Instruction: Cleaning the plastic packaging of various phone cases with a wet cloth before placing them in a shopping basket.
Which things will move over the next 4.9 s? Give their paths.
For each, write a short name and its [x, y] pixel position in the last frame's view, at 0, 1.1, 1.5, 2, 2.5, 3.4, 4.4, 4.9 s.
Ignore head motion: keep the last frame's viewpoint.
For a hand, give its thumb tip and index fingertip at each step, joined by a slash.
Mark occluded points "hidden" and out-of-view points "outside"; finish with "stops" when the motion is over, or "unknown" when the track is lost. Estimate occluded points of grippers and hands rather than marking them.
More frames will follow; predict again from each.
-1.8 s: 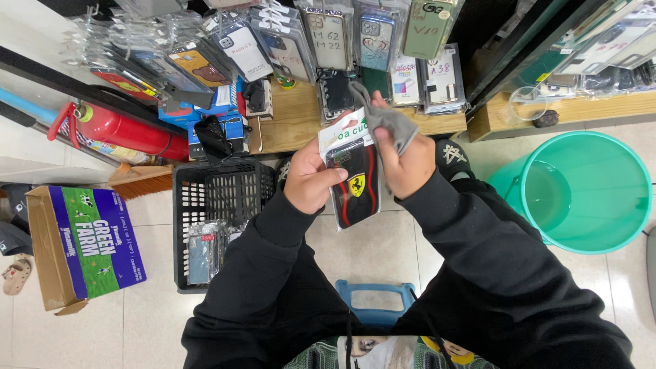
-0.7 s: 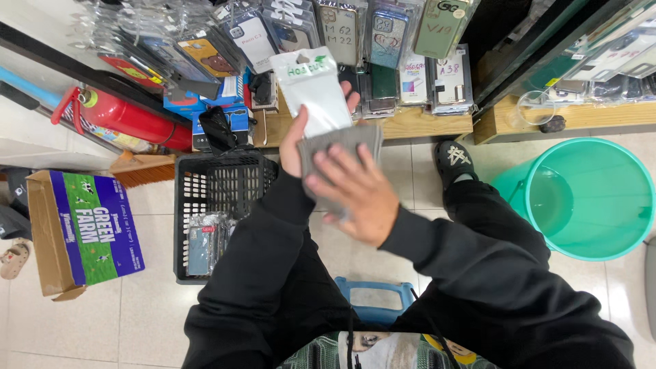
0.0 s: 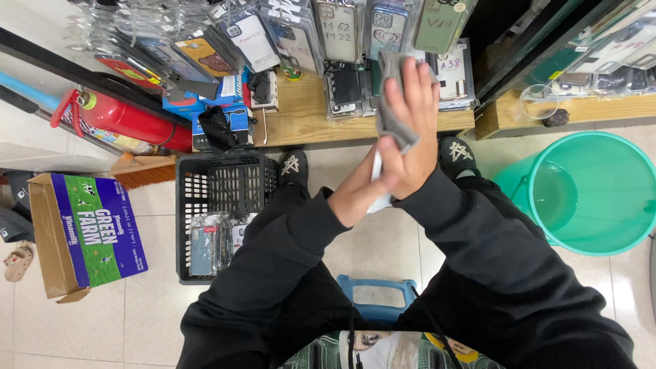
packaged black Ferrari phone case: [380, 169] [374, 122] [337, 99] [374, 99] [392, 149] [347, 104] [293, 93] [304, 127]
gray cloth: [393, 108] [408, 96] [402, 113] [361, 138] [415, 98] [353, 155] [389, 133] [384, 134]
left hand: [389, 154]/[389, 131] [374, 158]/[376, 132] [329, 115]/[339, 98] [333, 129]/[372, 116] [387, 174]/[398, 134] [340, 131]/[355, 115] [322, 116]/[303, 86] [368, 134]/[344, 114]
right hand: [387, 141]/[392, 81] [400, 111]/[402, 63] [398, 153]/[386, 100] [343, 173]/[341, 126] [414, 111]/[419, 62] [343, 193]/[334, 140] [415, 100]/[398, 104] [380, 149]/[387, 104]

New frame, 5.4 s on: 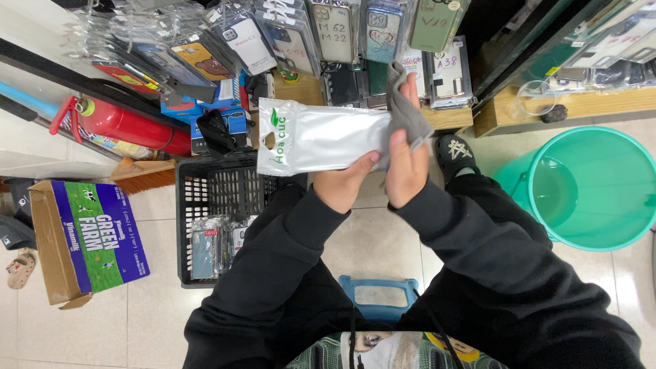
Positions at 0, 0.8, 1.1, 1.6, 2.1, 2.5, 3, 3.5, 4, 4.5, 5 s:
packaged black Ferrari phone case: [328, 137] [270, 115] [318, 113] [369, 155] [330, 107] [374, 117] [364, 180] [355, 177] [353, 167] [349, 150] [367, 132]
gray cloth: [406, 111] [365, 165] [386, 131] [401, 117] [343, 166] [367, 142] [366, 153] [374, 157] [398, 142] [373, 146] [366, 162]
left hand: [385, 155]/[352, 124] [324, 117]/[302, 103] [365, 152]/[358, 119] [376, 187]/[380, 173] [301, 113]/[345, 94] [343, 136]/[370, 112] [371, 170]/[374, 126] [374, 162]/[383, 126] [363, 168]/[363, 145] [367, 156]/[369, 125] [371, 163]/[371, 134]
right hand: [402, 129]/[404, 83] [386, 137]/[393, 155] [363, 169]/[359, 120] [397, 121]/[384, 100] [325, 216]/[312, 170] [346, 180]/[346, 119] [368, 194]/[344, 141] [378, 183]/[350, 152] [409, 163]/[372, 136] [382, 176]/[357, 123] [346, 202]/[332, 155]

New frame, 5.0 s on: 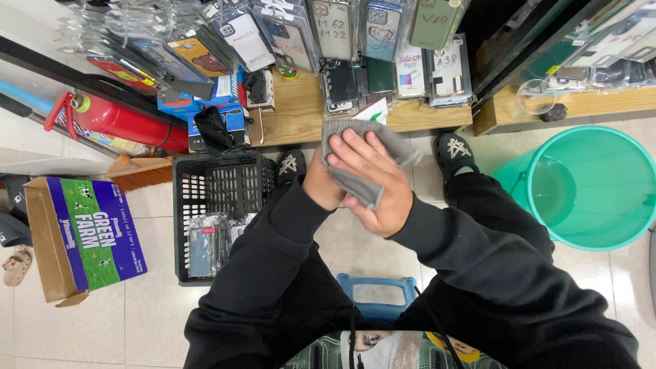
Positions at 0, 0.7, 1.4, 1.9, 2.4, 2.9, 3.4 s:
packaged black Ferrari phone case: [364, 128] [364, 169] [361, 197] [357, 183] [360, 186] [348, 155] [363, 165]
gray cloth: [363, 159] [406, 114] [366, 144] [372, 136] [372, 136] [394, 125] [381, 122]
left hand: [368, 160]/[369, 130] [368, 154]/[366, 118] [365, 172]/[369, 146] [359, 168]/[362, 142] [356, 169]/[358, 137] [344, 151]/[346, 105] [368, 163]/[371, 107]
right hand: [343, 199]/[329, 152] [423, 93]/[407, 87] [360, 193]/[338, 156] [376, 176]/[359, 142] [372, 171]/[356, 140] [417, 113]/[393, 125] [370, 135]/[373, 97]

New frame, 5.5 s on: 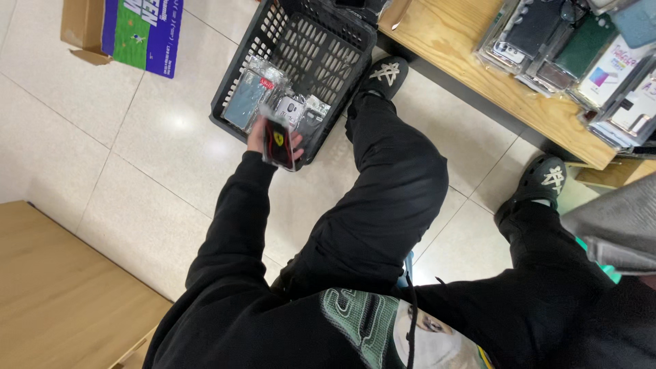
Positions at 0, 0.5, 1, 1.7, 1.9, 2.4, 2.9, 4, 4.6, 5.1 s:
packaged black Ferrari phone case: [277, 139] [293, 137] [302, 128] hidden hidden hidden hidden hidden hidden hidden
gray cloth: hidden hidden outside [542, 322] [539, 301] [578, 299] [575, 257] [536, 212] [543, 176] [553, 124]
green plastic bucket: [600, 261] [600, 261] [600, 261] [608, 274] [603, 267] [590, 241] [570, 184] [479, 155] stops
left hand: [267, 123]/[286, 127] [303, 125]/[293, 115] [303, 140]/[289, 120] [337, 53]/[340, 30] [381, 61]/[399, 35] [454, 152]/[475, 135] [459, 156]/[474, 139] [381, 100]/[388, 90] [468, 145]/[425, 140] [589, 110]/[579, 104]

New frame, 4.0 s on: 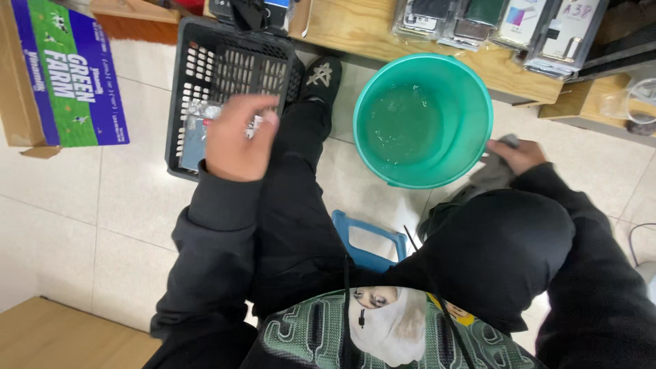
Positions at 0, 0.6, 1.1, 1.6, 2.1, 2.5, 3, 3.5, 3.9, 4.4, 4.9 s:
gray cloth: [497, 164] [479, 132] [454, 86] [422, 109] [404, 125] [406, 120] [408, 121] [406, 114] [401, 124] [397, 128] [403, 121]
left hand: [275, 120]/[279, 108] [335, 150]/[301, 155] [481, 63]/[473, 60] [417, 103]/[413, 95] [395, 126]/[395, 116] [401, 145]/[398, 128] [403, 127]/[400, 122] [405, 119]/[400, 118] [404, 119]/[394, 116] [374, 136]/[374, 131] [396, 125]/[392, 109]

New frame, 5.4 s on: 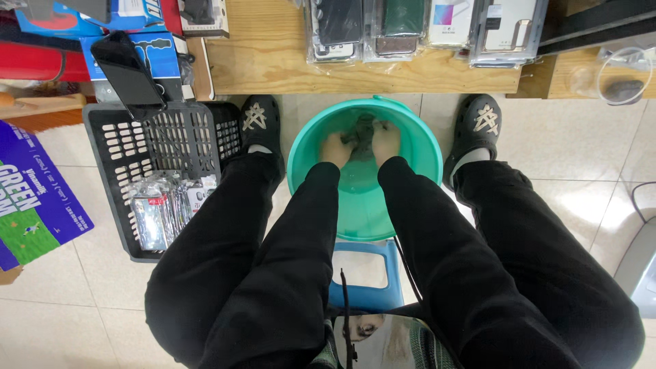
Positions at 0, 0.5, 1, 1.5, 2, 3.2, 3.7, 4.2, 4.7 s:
gray cloth: [361, 136] [360, 143] [366, 138] [369, 146] [360, 147] [365, 157] [358, 139] [364, 152] [356, 148]
left hand: [355, 141]/[346, 139] [347, 133]/[343, 135] [362, 152]/[361, 157] [361, 146]/[363, 146] [347, 151]/[347, 155] [343, 141]/[346, 151] [346, 146]/[336, 133] [348, 148]/[345, 151] [355, 127]/[356, 127]
right hand: [377, 121]/[378, 122] [376, 145]/[377, 150] [372, 130]/[366, 141] [387, 122]/[386, 126] [370, 150]/[374, 148] [361, 142]/[360, 153] [373, 141]/[373, 129] [376, 138]/[380, 149] [365, 129]/[363, 136]

